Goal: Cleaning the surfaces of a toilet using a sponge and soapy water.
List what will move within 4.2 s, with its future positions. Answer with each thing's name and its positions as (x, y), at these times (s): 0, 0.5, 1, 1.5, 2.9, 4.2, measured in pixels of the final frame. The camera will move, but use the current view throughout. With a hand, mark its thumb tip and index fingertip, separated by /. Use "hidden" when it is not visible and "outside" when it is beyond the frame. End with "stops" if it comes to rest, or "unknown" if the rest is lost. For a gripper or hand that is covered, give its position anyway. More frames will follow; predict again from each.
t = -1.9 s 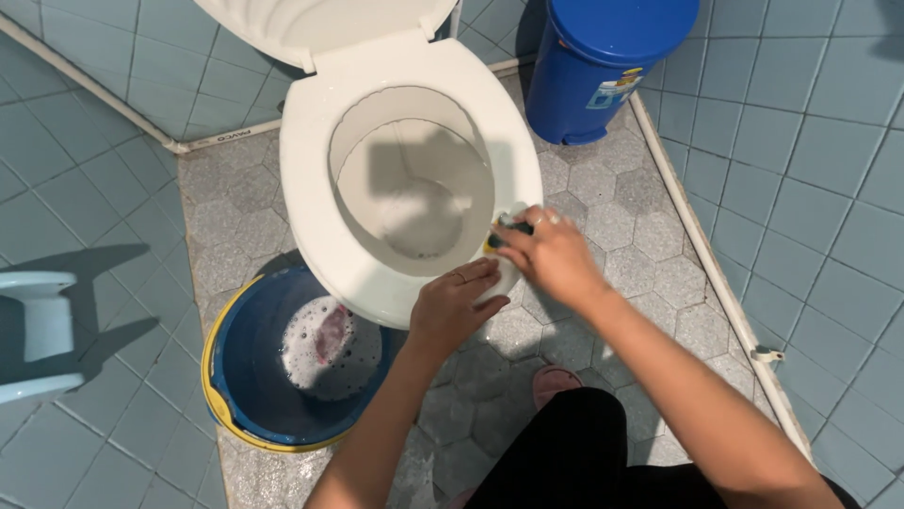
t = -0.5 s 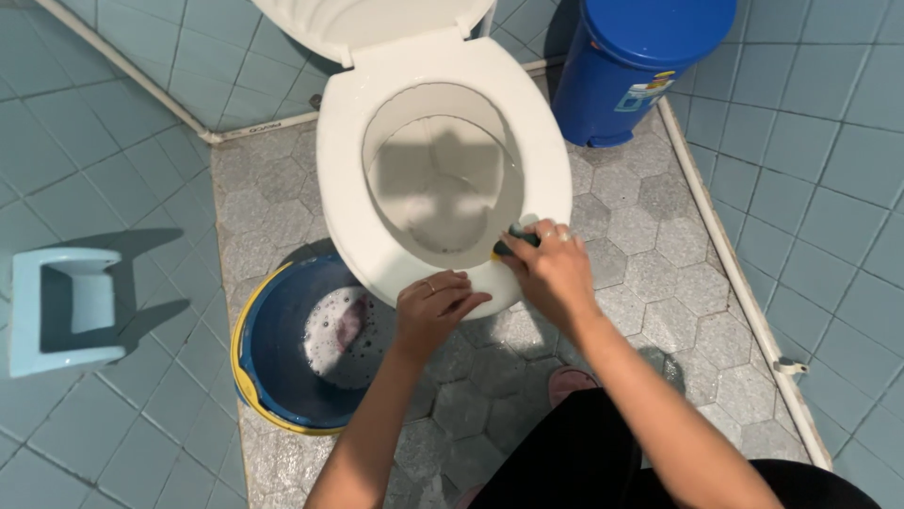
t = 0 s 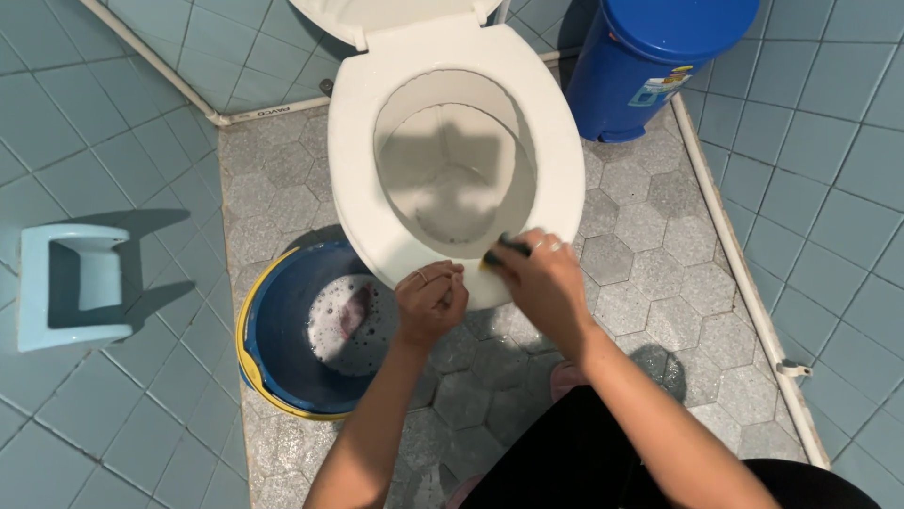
yellow and green sponge: (504, 253) (470, 262) (448, 258) (437, 260) (514, 218) (601, 206)
left hand: (455, 273)/(455, 284) (421, 262)/(437, 271) (401, 255)/(416, 263) (395, 258)/(410, 265) (439, 246)/(361, 216) (430, 243)/(368, 203)
right hand: (492, 272)/(489, 251) (461, 283)/(455, 258) (436, 278)/(435, 255) (429, 281)/(424, 255) (503, 222)/(509, 197) (579, 208)/(606, 192)

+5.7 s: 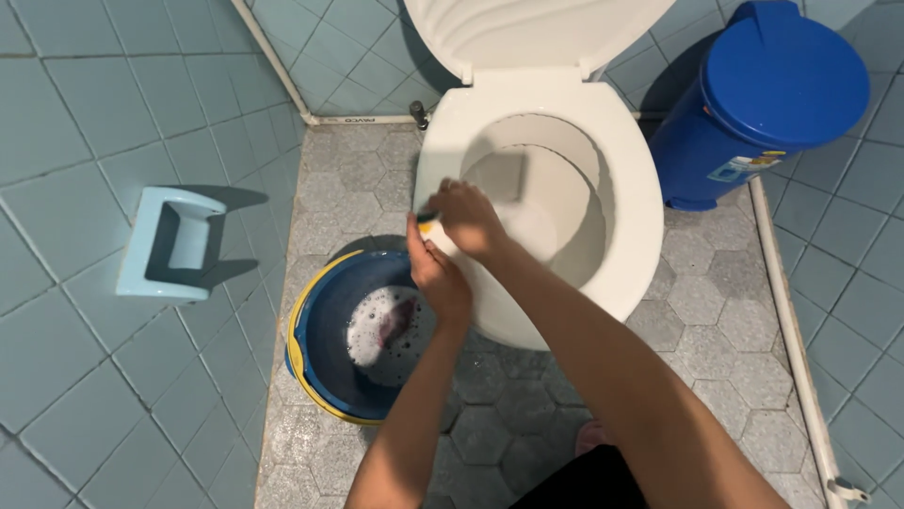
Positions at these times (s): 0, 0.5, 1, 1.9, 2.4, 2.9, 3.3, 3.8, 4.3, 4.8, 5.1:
yellow and green sponge: (431, 219) (440, 209) (436, 184) (438, 187) (448, 114) (425, 135) (482, 100) (585, 100) (510, 113) (571, 155) (607, 241)
left hand: (429, 240)/(409, 216) (437, 251)/(416, 212) (464, 232)/(420, 199) (456, 225)/(418, 193) (457, 220)/(423, 192) (455, 222)/(426, 192) (453, 220)/(425, 191) (451, 221)/(423, 189) (451, 218)/(423, 189) (454, 217)/(424, 188) (444, 215)/(424, 187)
right hand: (449, 218)/(430, 213) (457, 204)/(435, 201) (442, 188)/(434, 182) (446, 187)/(429, 185) (458, 105)/(449, 103) (442, 128)/(431, 126) (497, 92)/(494, 93) (597, 102)/(596, 98) (525, 122)/(524, 108) (577, 159)/(573, 156) (619, 235)/(610, 229)

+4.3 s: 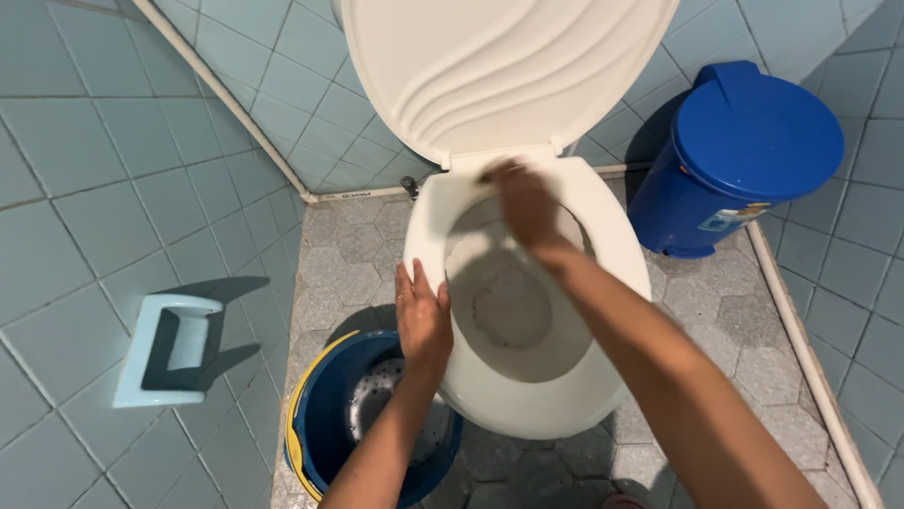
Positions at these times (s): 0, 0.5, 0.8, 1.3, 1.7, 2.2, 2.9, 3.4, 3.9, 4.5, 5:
yellow and green sponge: (494, 175) (557, 211) (602, 296) (499, 359) (463, 235) (457, 262) (443, 189) (433, 204) (543, 164) (588, 186) (592, 196)
left hand: (444, 287)/(415, 261) (447, 285)/(415, 260) (436, 284)/(415, 259) (428, 296)/(420, 258) (429, 295)/(419, 256) (425, 293)/(418, 252) (431, 281)/(416, 257) (430, 278)/(416, 255) (431, 275)/(417, 252) stops
right hand: (510, 182)/(507, 169) (564, 215)/(559, 212) (612, 290)/(603, 283) (501, 361)/(505, 346) (463, 228)/(473, 220) (454, 258)/(460, 244) (451, 179)/(441, 179) (444, 202)/(436, 196) (552, 169)/(547, 163) (600, 193)/(595, 184) (598, 199)/(592, 190)

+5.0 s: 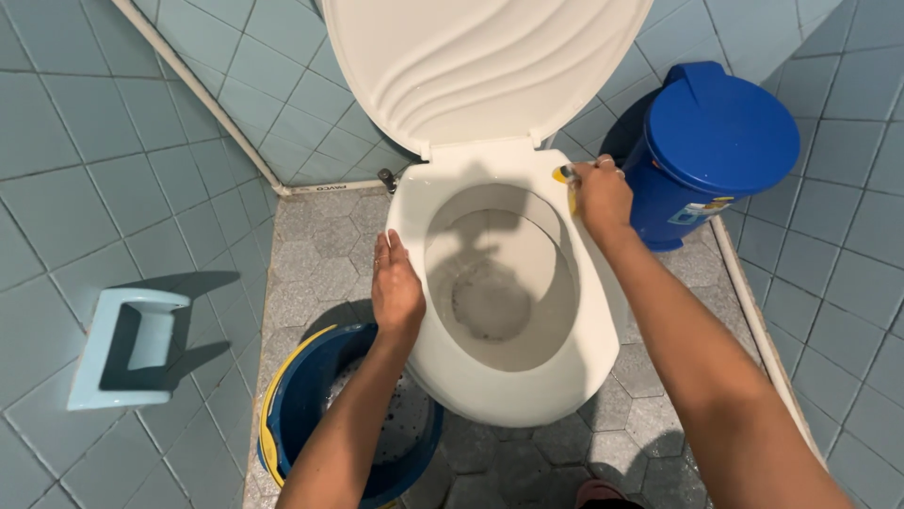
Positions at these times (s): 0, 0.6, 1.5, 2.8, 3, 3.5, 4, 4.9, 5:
yellow and green sponge: (568, 180) (552, 163) (414, 192) (406, 295) (497, 306) (634, 297) (510, 283) (458, 170) (454, 196)
white toilet lid: (484, 64) (484, 64) (484, 64) (507, 79) (509, 81) (505, 254) stops
right hand: (573, 183)/(569, 175) (556, 170)/(554, 158) (415, 195)/(408, 190) (417, 301)/(407, 286) (507, 310)/(496, 301) (639, 298)/(642, 268) (522, 296)/(520, 273) (464, 179)/(457, 156) (453, 210)/(443, 195)

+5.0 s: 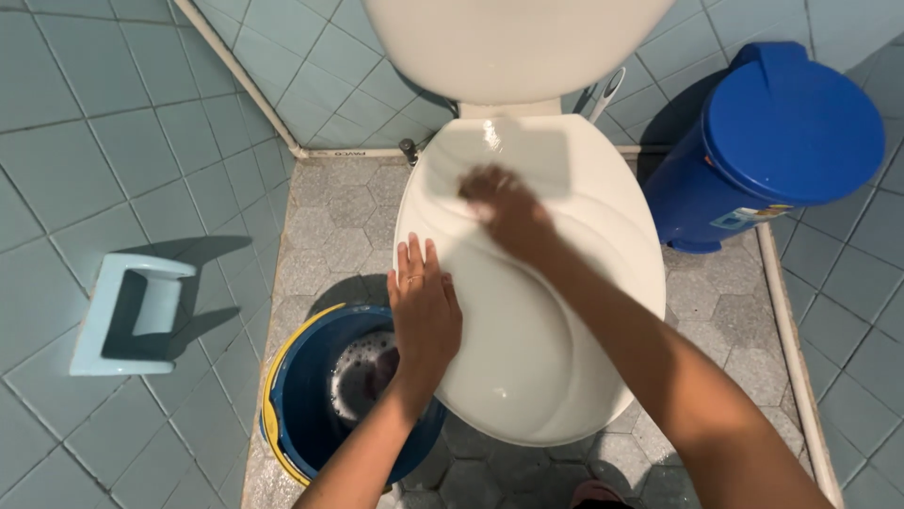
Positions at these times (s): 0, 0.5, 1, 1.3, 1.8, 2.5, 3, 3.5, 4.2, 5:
yellow and green sponge: (477, 192) (445, 144) (448, 261) (487, 298) (473, 278) (472, 264) (486, 151) (414, 171) (406, 197) (422, 189)
left hand: (447, 277)/(428, 241) (452, 271)/(414, 239) (469, 271)/(394, 232) (468, 267)/(413, 234) (443, 270)/(422, 227) (445, 270)/(427, 233) (443, 269)/(425, 229) (435, 259)/(402, 229) stops
right hand: (475, 208)/(465, 190) (445, 163)/(433, 142) (456, 275)/(439, 251) (497, 316)/(477, 293) (489, 300)/(469, 261) (484, 282)/(475, 255) (484, 176)/(475, 147) (427, 195)/(406, 172) (408, 211)/(393, 201) (422, 207)/(402, 194)

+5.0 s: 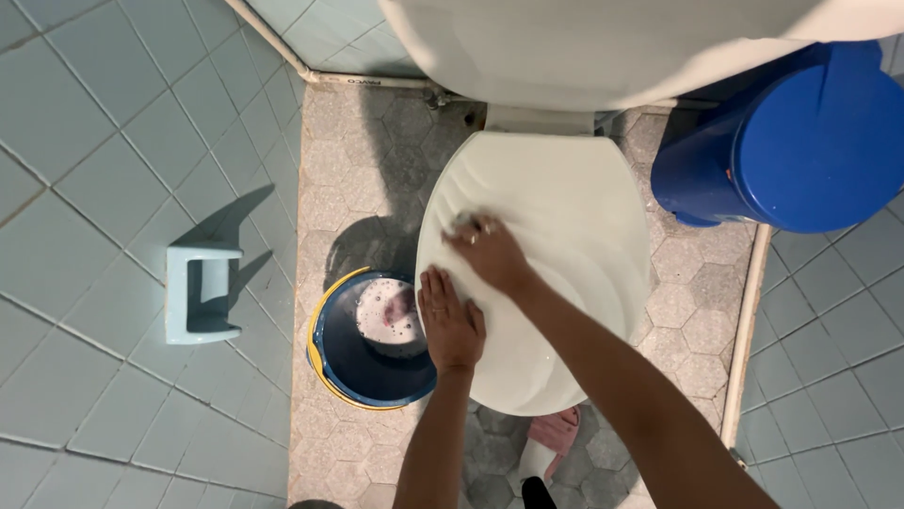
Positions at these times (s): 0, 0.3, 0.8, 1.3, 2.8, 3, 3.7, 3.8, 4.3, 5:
yellow and green sponge: (462, 229) (503, 152) (605, 165) (486, 205) (607, 240) (620, 242) (584, 200) (585, 199) (580, 193) (561, 150)
right hand: (460, 245)/(445, 232) (498, 160)/(490, 152) (589, 177)/(595, 154) (492, 226)/(476, 204) (583, 257)/(597, 223) (602, 255)/(624, 228) (577, 215)/(622, 179) (541, 234)/(580, 179) (526, 248)/(575, 179) (497, 208)/(544, 140)

